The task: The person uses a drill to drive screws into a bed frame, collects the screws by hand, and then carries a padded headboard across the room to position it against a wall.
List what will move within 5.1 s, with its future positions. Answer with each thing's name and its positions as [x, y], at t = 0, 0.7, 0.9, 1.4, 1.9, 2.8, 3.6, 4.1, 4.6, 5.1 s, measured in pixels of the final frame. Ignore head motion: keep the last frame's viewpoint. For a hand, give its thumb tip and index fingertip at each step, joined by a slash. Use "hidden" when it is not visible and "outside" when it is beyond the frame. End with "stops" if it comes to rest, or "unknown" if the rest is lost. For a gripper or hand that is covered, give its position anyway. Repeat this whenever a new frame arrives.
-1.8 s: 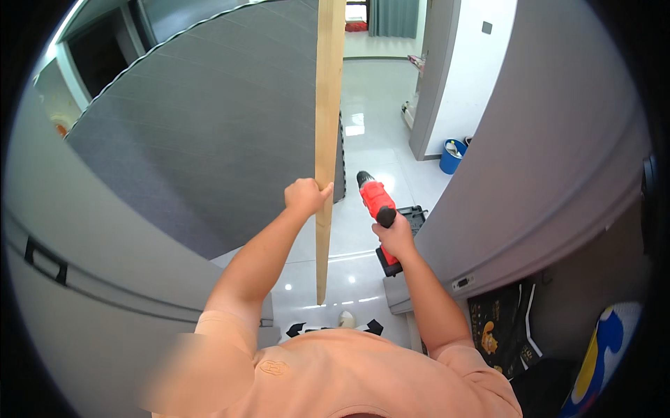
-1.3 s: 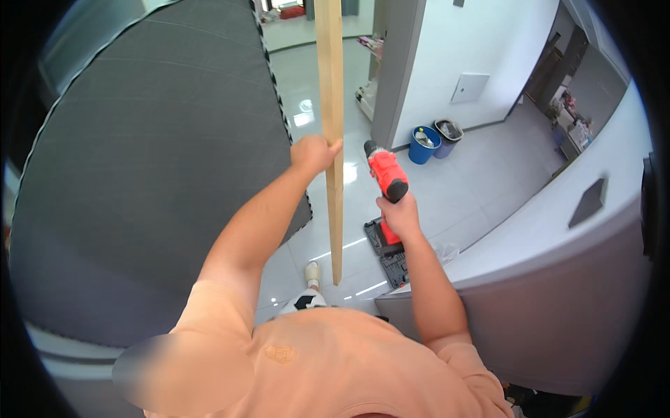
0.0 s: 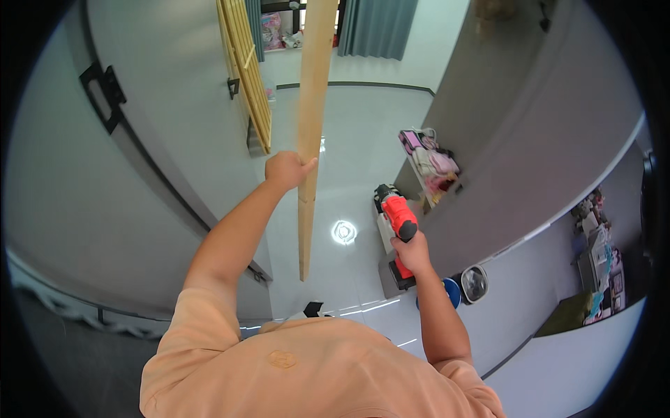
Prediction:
long wooden plank: [310, 131] [256, 97] [250, 85] [260, 61] [244, 65] [229, 78] [213, 111] [268, 122] stops
red cordless drill: [400, 225] [351, 96] [339, 74] [334, 50] [314, 40] [282, 44] [272, 50] [273, 53] [292, 86] [290, 111]
handful of screws: hidden hidden hidden hidden hidden hidden hidden [263, 75] [286, 93] [288, 116]
left hand: [315, 160]/[293, 175] [277, 89]/[267, 97] [273, 73]/[264, 81] [282, 46]/[274, 54] [272, 42]/[266, 49] [256, 56]/[252, 62] [243, 72]/[240, 77] [259, 73]/[260, 75] [286, 100]/[287, 100] [288, 120]/[289, 121]
right hand: [394, 240]/[397, 234] [351, 114]/[352, 113] [341, 88]/[342, 88] [336, 62]/[337, 62] [317, 49]/[316, 49] [285, 49]/[285, 50] [277, 54]/[276, 56] [278, 57]/[277, 59] [300, 88]/[293, 91] [295, 113]/[289, 115]

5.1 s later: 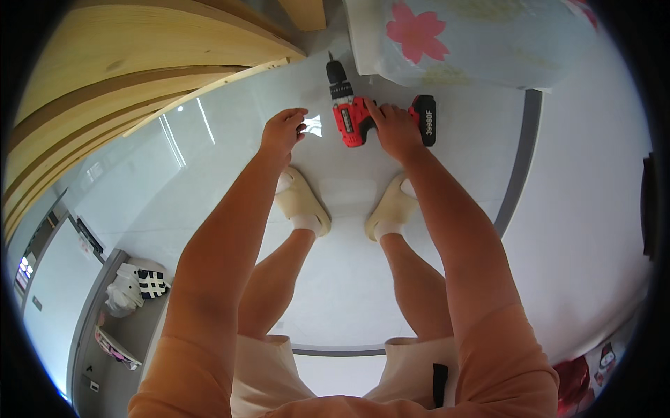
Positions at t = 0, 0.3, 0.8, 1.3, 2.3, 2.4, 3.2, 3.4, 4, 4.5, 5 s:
red cordless drill: [362, 117] [353, 89] [356, 86] [356, 86] hidden hidden hidden hidden hidden hidden hidden
handful of screws: [300, 126] [304, 89] [317, 63] [275, 46] hidden hidden hidden hidden hidden hidden hidden
left hand: [301, 115]/[307, 114] [314, 90]/[317, 84] [321, 77]/[319, 57] [193, 227]/[207, 191] [120, 402]/[113, 393] [118, 400]/[112, 392] [92, 352]/[93, 347] [72, 331]/[72, 327] [60, 303]/[62, 300] [39, 271]/[40, 268] [30, 249]/[30, 248]
right hand: [381, 124]/[369, 101] [368, 101]/[363, 74] [372, 120]/[369, 92] [357, 241]/[382, 171] unknown

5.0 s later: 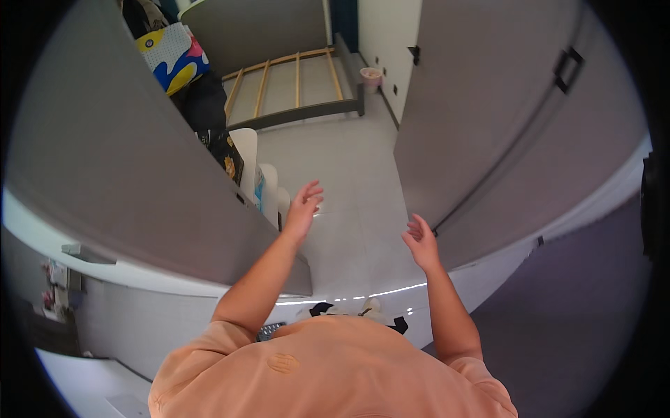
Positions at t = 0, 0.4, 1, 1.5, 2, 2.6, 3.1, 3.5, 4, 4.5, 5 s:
left hand: [318, 197]/[317, 182] [286, 125]/[283, 120] [251, 76]/[246, 75] [209, 78]/[203, 81] [187, 67]/[182, 70] [165, 68]/[160, 72] [148, 78]/[143, 80] [179, 74]/[177, 75] [220, 50]/[223, 48] [257, 50]/[263, 48] [276, 57]/[281, 57]
right hand: [403, 235]/[414, 217] [385, 120]/[387, 108] [328, 61]/[327, 57] [250, 51]/[246, 50] [235, 51]/[235, 49] [210, 49]/[209, 48] [191, 54]/[191, 52] [198, 64]/[202, 62] [246, 53]/[254, 50] [270, 69]/[280, 71] [287, 64]/[298, 65]

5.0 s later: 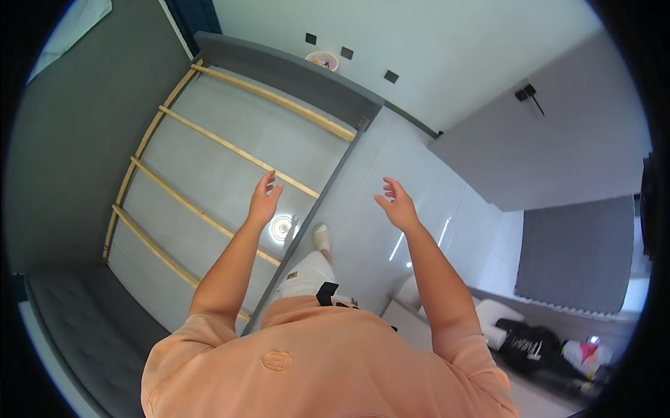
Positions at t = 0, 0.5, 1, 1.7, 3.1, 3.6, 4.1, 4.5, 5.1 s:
gray bed frame with wooden slats: [230, 167] [230, 167] [230, 167] [230, 167] [205, 216] [185, 212] [148, 243] [120, 276] [120, 195]
left hand: [281, 184]/[274, 171] [243, 190]/[231, 186] [236, 308]/[229, 314] [251, 335]/[257, 334] [244, 352]/[244, 340] [223, 370]/[221, 362] outside/[171, 413] unknown
right hand: [376, 197]/[386, 180] [312, 162]/[308, 144] [245, 235]/[235, 226] [236, 304]/[240, 288] [216, 300]/[220, 298] [194, 307]/[201, 307] [147, 337]/[155, 330] [109, 394]/[118, 367] unknown

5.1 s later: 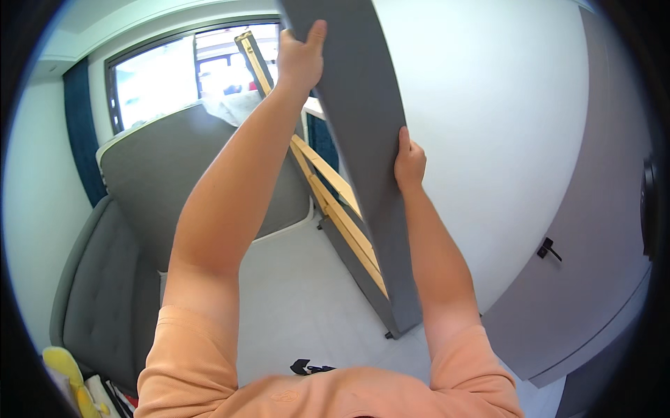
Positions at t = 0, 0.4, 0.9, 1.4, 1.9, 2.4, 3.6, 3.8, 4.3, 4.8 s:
gray bed frame with wooden slats: [340, 183] [367, 179] [389, 171] [400, 176] [383, 181] stops
gray padded headboard: [107, 293] [107, 293] [107, 293] [107, 293] [107, 293] [107, 293] [107, 293] [107, 293] [107, 293] [58, 280]
left hand: [325, 22]/[303, 34] [388, 112]/[383, 108] [464, 138]/[455, 133] [481, 148]/[470, 140] [417, 156]/[408, 144] [190, 301]/[167, 293] [71, 345]/[67, 358] [60, 332]/[54, 342] unknown
right hand: [403, 129]/[397, 151] [440, 102]/[434, 119] [482, 130]/[472, 136] [491, 146]/[488, 150] [435, 165]/[438, 149] [261, 265]/[241, 236] [87, 284]/[71, 268] [74, 289]/[61, 276] [58, 267]/[47, 253] [56, 271]/[41, 260]

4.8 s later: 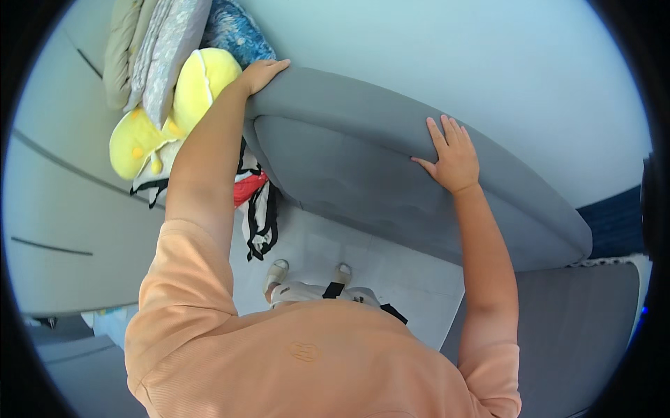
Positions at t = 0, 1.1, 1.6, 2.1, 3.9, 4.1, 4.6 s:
gray padded headboard: [387, 167] [365, 231] [367, 266] [461, 257] [403, 261] [387, 267] [345, 250]
left hand: [287, 60]/[281, 70] [217, 173]/[215, 169] [320, 295]/[299, 241] [488, 253]/[453, 217] [502, 267]/[500, 223] [482, 266]/[472, 230] [417, 227]/[368, 248]
right hand: [418, 159]/[430, 118] [387, 242]/[394, 177] [379, 306]/[394, 249] [526, 309]/[548, 289] [544, 211]/[532, 200] [523, 201]/[512, 189] [476, 157]/[462, 151]

